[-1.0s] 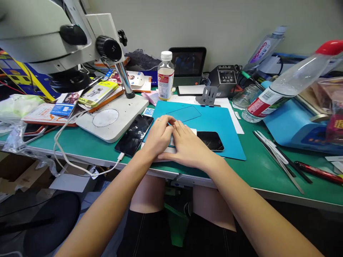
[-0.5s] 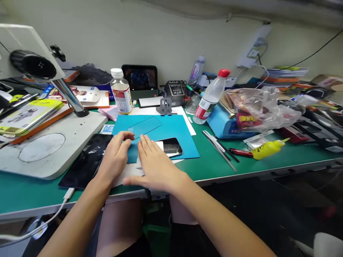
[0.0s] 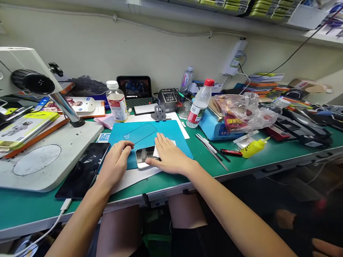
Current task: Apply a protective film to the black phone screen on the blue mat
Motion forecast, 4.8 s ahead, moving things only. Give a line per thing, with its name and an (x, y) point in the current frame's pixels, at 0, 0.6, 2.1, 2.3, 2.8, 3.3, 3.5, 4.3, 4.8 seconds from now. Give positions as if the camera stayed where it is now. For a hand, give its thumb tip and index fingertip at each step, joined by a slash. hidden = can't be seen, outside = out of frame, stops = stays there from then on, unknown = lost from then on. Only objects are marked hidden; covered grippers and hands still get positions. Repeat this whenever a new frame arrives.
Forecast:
white cleaning wipe: (162, 148) (167, 147) (149, 150) (147, 151) (144, 158) (144, 156) (139, 148) (161, 139) (141, 151)
left hand: (129, 146)/(134, 148) (151, 164)/(145, 145) (150, 166)/(144, 138) (146, 164)/(143, 138) (132, 144)/(136, 136) (140, 137)/(134, 131) (139, 139)/(132, 133) unknown
right hand: (144, 163)/(154, 139) (149, 163)/(155, 139) (141, 182)/(144, 152) (138, 190)/(141, 155) (136, 194)/(138, 161) (132, 193)/(138, 159) (128, 180)/(137, 151) (158, 165)/(159, 144) (135, 183)/(138, 153)

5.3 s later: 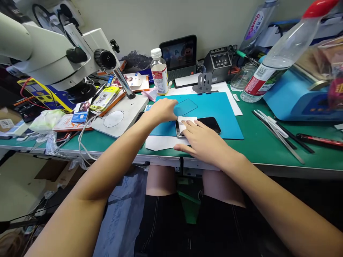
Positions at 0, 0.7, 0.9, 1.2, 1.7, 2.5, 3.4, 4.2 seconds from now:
white cleaning wipe: (186, 124) (181, 132) (191, 138) (213, 99) (208, 97) stops
clear screen protector with black border: (184, 108) (178, 107) (175, 106) (177, 105) (195, 104) (203, 115) (201, 112) (196, 121)
left hand: (174, 117)/(176, 106) (173, 120)/(170, 109) (170, 118)/(170, 103) (175, 108)/(178, 99) (187, 104)/(194, 101) (200, 124)/(198, 102) (204, 123)/(191, 93) (201, 98)/(212, 119)
right hand: (176, 147)/(181, 129) (174, 152)/(172, 140) (192, 137)/(185, 140) (209, 96)/(205, 98) (207, 99)/(200, 96) (212, 125)/(208, 111) (212, 116)/(213, 93) (215, 127)/(213, 100)

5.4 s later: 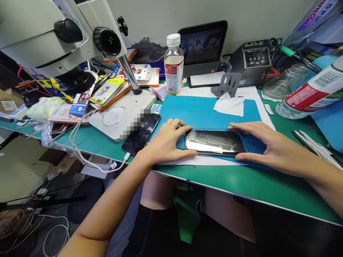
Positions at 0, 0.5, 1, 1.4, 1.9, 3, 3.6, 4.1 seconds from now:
right hand: (235, 154)/(228, 125) (238, 155)/(230, 126) (237, 156)/(229, 126) (239, 158)/(230, 129) (242, 160)/(231, 131) (242, 159)/(232, 137) (241, 156)/(232, 130) (248, 147)/(238, 127)

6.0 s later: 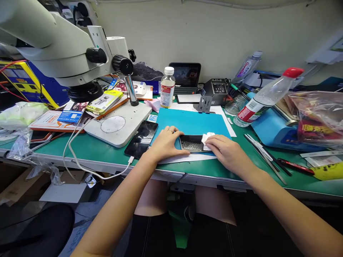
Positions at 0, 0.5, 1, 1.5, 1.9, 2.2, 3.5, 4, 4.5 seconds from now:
white cleaning wipe: (208, 140) (189, 136) (207, 138) (208, 136) (200, 138) (187, 139) (189, 137) (193, 142) (197, 143)
right hand: (207, 144)/(204, 147) (185, 144)/(180, 149) (205, 140)/(201, 144) (206, 138)/(202, 141) (200, 140)/(197, 143) (192, 141)/(188, 144) (192, 141)/(188, 144) (196, 147)/(193, 151) (201, 150)/(199, 154)

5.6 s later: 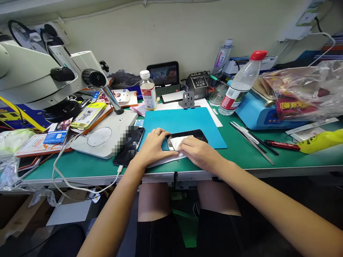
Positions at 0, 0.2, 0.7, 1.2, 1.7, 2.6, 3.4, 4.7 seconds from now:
white cleaning wipe: (178, 142) (196, 140) (188, 138) (184, 138) (187, 137) (197, 130) (189, 131) (178, 138)
right hand: (185, 149)/(183, 154) (199, 147)/(195, 151) (190, 147)/(186, 149) (180, 147)/(179, 143) (173, 155)/(179, 141) (183, 145)/(190, 136) (183, 151)/(183, 133) (169, 161)/(171, 139)

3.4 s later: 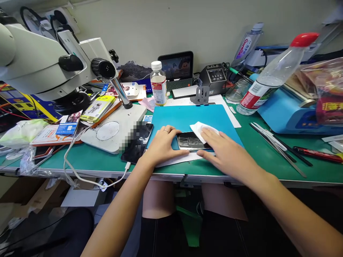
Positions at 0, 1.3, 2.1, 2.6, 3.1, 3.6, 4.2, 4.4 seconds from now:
white cleaning wipe: (203, 131) (190, 138) (202, 130) (210, 135) (207, 139) (196, 138) (194, 133) (193, 133)
left hand: (188, 152)/(183, 134) (189, 154)/(180, 133) (188, 148)/(184, 130) (178, 133)/(184, 132) (170, 139)/(180, 133) (168, 138)/(173, 136) (174, 135)/(177, 134) (174, 136)/(175, 128)
right hand: (194, 152)/(195, 133) (179, 162)/(182, 138) (188, 154)/(194, 130) (197, 160)/(205, 135) (197, 161)/(201, 139) (188, 157)/(191, 137) (181, 158)/(189, 135) (178, 158)/(191, 134)

